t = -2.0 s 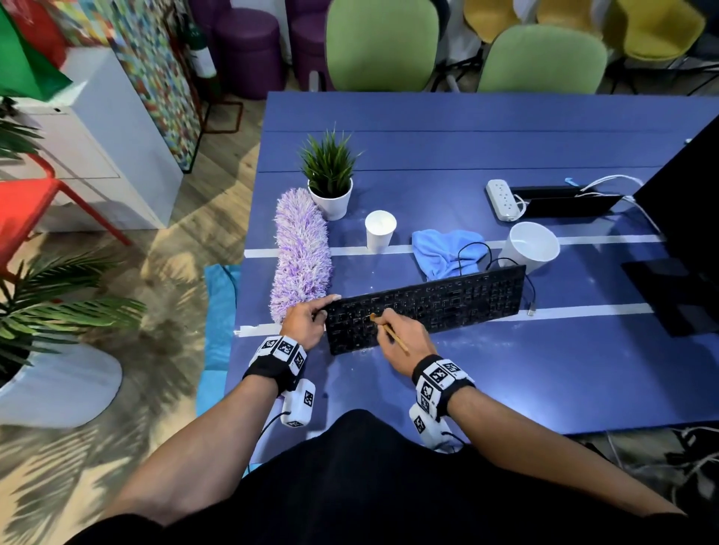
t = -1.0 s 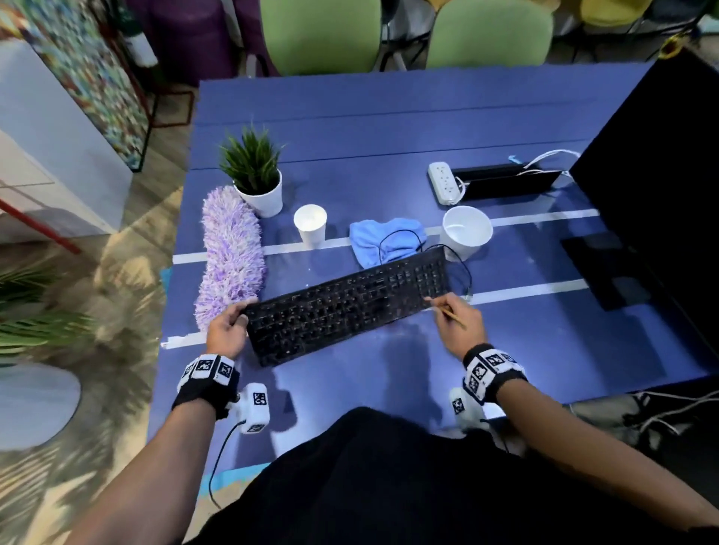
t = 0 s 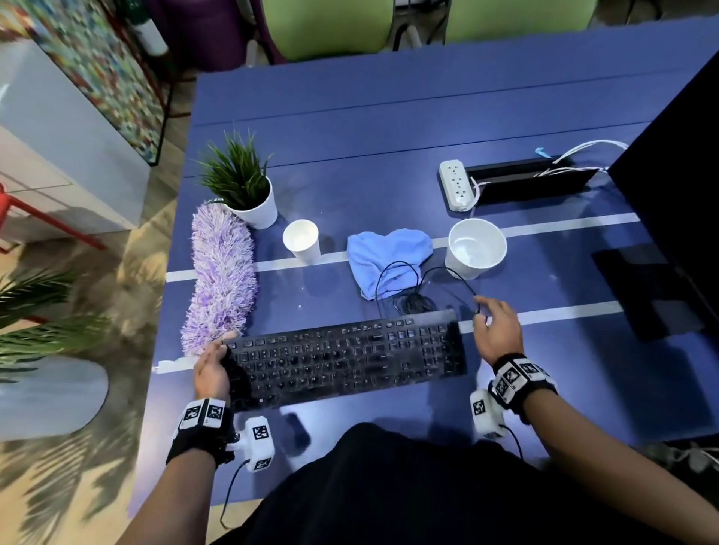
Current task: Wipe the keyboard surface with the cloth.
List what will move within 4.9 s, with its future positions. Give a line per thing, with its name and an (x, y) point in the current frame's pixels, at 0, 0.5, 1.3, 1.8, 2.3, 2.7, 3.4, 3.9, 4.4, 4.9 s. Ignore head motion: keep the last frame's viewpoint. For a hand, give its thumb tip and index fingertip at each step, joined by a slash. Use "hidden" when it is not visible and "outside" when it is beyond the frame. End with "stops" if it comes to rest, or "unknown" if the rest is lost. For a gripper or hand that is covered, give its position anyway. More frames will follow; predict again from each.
black keyboard: (345, 360) (345, 371) (357, 369) (402, 352) (346, 370) (373, 364) (353, 367) (364, 363) (345, 354) (360, 364)
blue cloth: (388, 260) (388, 260) (376, 243) (349, 372) (388, 348) (311, 369) (287, 372) (316, 357) (426, 328) (283, 381)
left hand: (226, 351)/(236, 339) (243, 347)/(239, 353) (282, 314)/(264, 304) (324, 343)/(308, 325) (403, 378)/(419, 347) (300, 390)/(313, 351) (271, 384)/(270, 354) (333, 379)/(340, 354) (424, 363)/(459, 341) (249, 418)/(266, 378)
right hand: (481, 316)/(475, 303) (409, 285)/(404, 279) (389, 224)/(387, 219) (424, 351)/(432, 330) (434, 387)/(441, 346) (428, 388)/(439, 345) (429, 390)/(439, 346) (431, 391)/(434, 353) (448, 393)/(444, 370) (441, 390)/(443, 361)

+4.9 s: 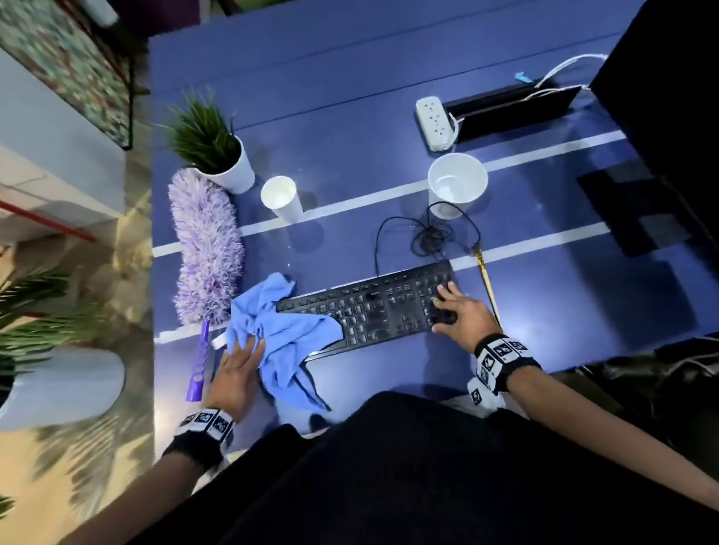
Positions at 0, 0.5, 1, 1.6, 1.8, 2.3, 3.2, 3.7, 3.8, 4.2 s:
black keyboard: (354, 314) (352, 314) (332, 323) (354, 314) (352, 315) (348, 320) (347, 319) (338, 321) (318, 326) (350, 318)
blue cloth: (281, 337) (269, 338) (373, 302) (267, 353) (295, 338) (419, 306) (434, 301) (381, 313) (354, 318) (263, 334)
left hand: (253, 373)/(264, 336) (268, 354)/(255, 341) (370, 321)/(376, 297) (249, 391)/(272, 353) (286, 379)/(317, 342) (401, 361)/(439, 329) (341, 356)/(338, 304) (238, 348)/(244, 328) (236, 351)/(249, 328) (233, 343)/(238, 340)
right hand: (433, 327)/(434, 300) (434, 327)/(434, 299) (434, 329)/(433, 299) (433, 327)/(434, 300) (435, 328)/(434, 301) (458, 320)/(441, 285) (463, 324)/(434, 307) (390, 339)/(363, 319) (358, 343)/(331, 324) (260, 365)/(243, 357)

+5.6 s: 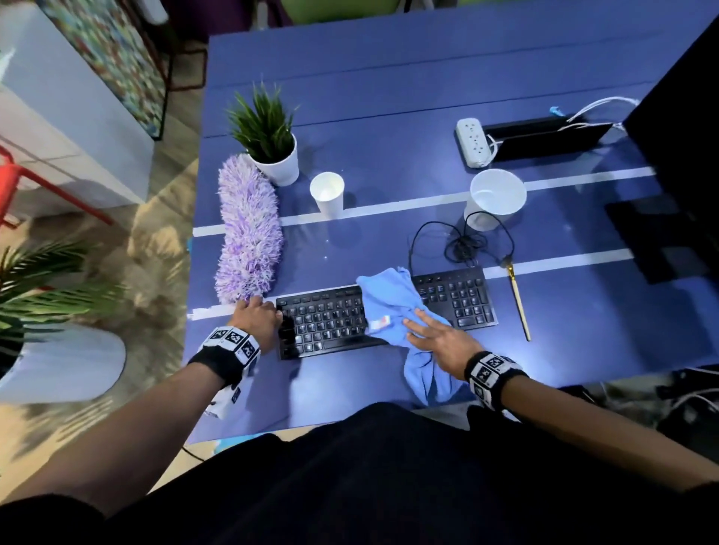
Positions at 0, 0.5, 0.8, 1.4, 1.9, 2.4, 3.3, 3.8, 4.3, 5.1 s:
black keyboard: (365, 315) (378, 311) (384, 318) stops
blue cloth: (407, 320) (484, 303) (426, 289) (418, 224) (378, 280) (375, 274) (412, 225) (453, 261) (480, 248) (470, 278)
left hand: (272, 323)/(273, 321) (282, 321)/(284, 314) (389, 306)/(384, 260) (369, 180)/(378, 204) (323, 218)/(331, 240) (301, 237)/(295, 263) (315, 213)/(306, 217) (417, 232)/(420, 213) (427, 258)/(444, 244) (443, 284)/(433, 272)
right hand: (450, 349)/(412, 344) (506, 322)/(482, 310) (450, 262)/(433, 266) (465, 176)/(465, 207) (449, 242)/(411, 275) (441, 239)/(445, 254) (490, 208)/(496, 219) (450, 252)/(442, 234) (514, 262)/(497, 256) (485, 289)/(496, 282)

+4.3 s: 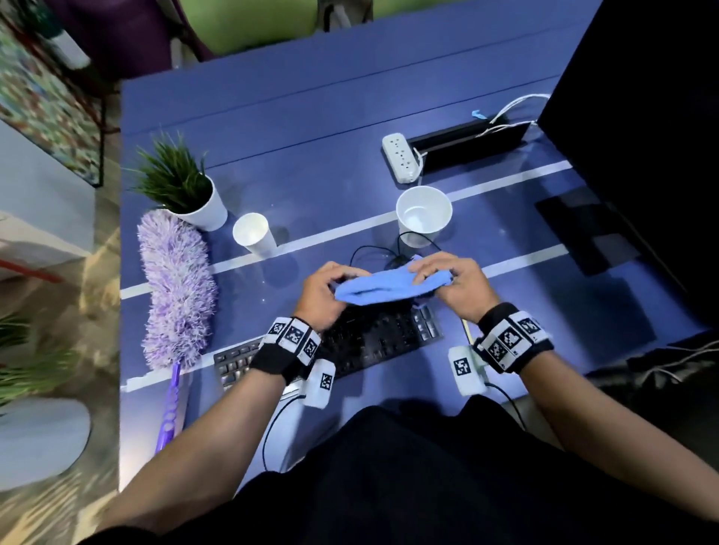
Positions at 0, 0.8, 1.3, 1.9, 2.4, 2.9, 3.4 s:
thin wooden brush: (466, 330) (466, 330) (466, 330) (466, 330) (471, 306) (464, 219) (420, 212)
blue cloth: (391, 285) (403, 305) (439, 197) (441, 208) stops
left hand: (354, 294)/(368, 278) (382, 311)/(372, 299) (361, 318)/(347, 310) (354, 325)/(343, 314) (354, 325)/(344, 315) (337, 328)/(328, 319) (305, 344)/(294, 336)
right hand: (436, 288)/(416, 286) (424, 310)/(434, 301) (450, 198)/(464, 188) (418, 196)/(414, 203) (460, 314)/(471, 315) (471, 228)/(471, 227) (432, 220)/(433, 211)

